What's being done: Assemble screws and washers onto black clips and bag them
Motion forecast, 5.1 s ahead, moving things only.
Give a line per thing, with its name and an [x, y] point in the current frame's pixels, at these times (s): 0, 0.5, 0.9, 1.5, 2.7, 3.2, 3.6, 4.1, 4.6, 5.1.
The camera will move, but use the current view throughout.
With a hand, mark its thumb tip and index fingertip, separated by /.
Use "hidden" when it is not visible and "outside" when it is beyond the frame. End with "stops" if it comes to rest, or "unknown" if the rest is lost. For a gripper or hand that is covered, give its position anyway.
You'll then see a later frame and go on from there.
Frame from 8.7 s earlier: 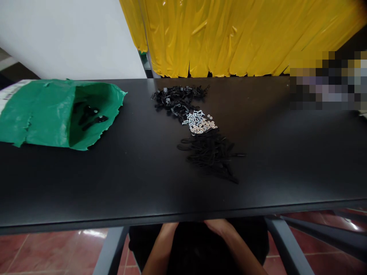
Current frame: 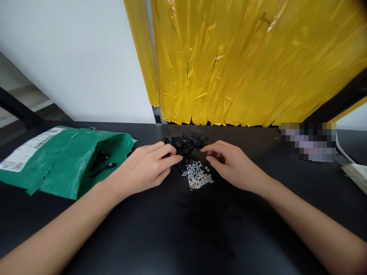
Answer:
black plastic clip: hidden hidden [180, 164] [180, 153] [181, 165] [178, 161] [188, 166] [196, 171] [199, 169] [196, 167]
small silver screw: hidden hidden hidden hidden [194, 185] [205, 164] [199, 171] [201, 171] [205, 167] [205, 168]
left hand: [169, 161]/[181, 157] [175, 165]/[184, 159] [175, 164]/[183, 159] [192, 156]/[191, 143] [193, 164]/[193, 162] [192, 163]/[193, 158] [195, 171]/[198, 167] [195, 174]/[200, 170] [196, 174]/[198, 169] [200, 172]/[199, 166]
right hand: [209, 158]/[200, 153] [202, 159]/[194, 160] [207, 155]/[202, 157] [207, 153]/[203, 154] [196, 187]/[196, 186] [206, 164]/[206, 168] [200, 174]/[202, 171] [200, 176]/[203, 168] [205, 166]/[206, 165] [205, 170]/[205, 166]

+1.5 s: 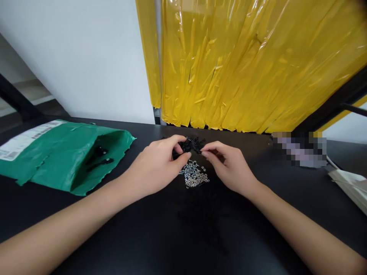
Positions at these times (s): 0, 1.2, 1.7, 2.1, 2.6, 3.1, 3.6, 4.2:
black plastic clip: [179, 151] [180, 162] [177, 158] [186, 164] [194, 169] [197, 167] [194, 164] [184, 153]
small silver screw: hidden [191, 184] [202, 161] [196, 167] [198, 168] [202, 164] [202, 165] [206, 158]
left hand: [190, 154]/[190, 142] [191, 161]/[191, 160] [190, 160]/[191, 156] [193, 168]/[196, 165] [193, 172]/[197, 168] [193, 171]/[196, 167] [198, 169]/[196, 163] [187, 159]/[193, 157]
right hand: [204, 153]/[201, 154] [193, 186]/[193, 185] [203, 161]/[203, 165] [198, 170]/[199, 167] [197, 172]/[201, 166] [202, 163]/[203, 162] [202, 167]/[203, 163] [205, 159]/[205, 159]

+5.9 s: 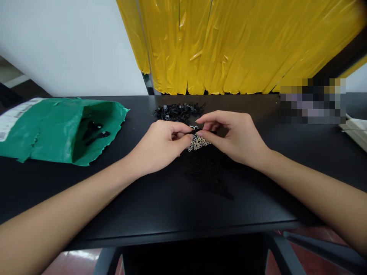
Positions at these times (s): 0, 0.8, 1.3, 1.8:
black plastic clip: [195, 129] [193, 129] [187, 127] [193, 129]
left hand: [193, 137]/[190, 147] [194, 129]/[191, 141] [194, 127]/[192, 137] [196, 136]/[200, 125]
right hand: [199, 135]/[196, 127] [196, 136]/[193, 125] [196, 134]/[199, 136] [198, 134]/[200, 138]

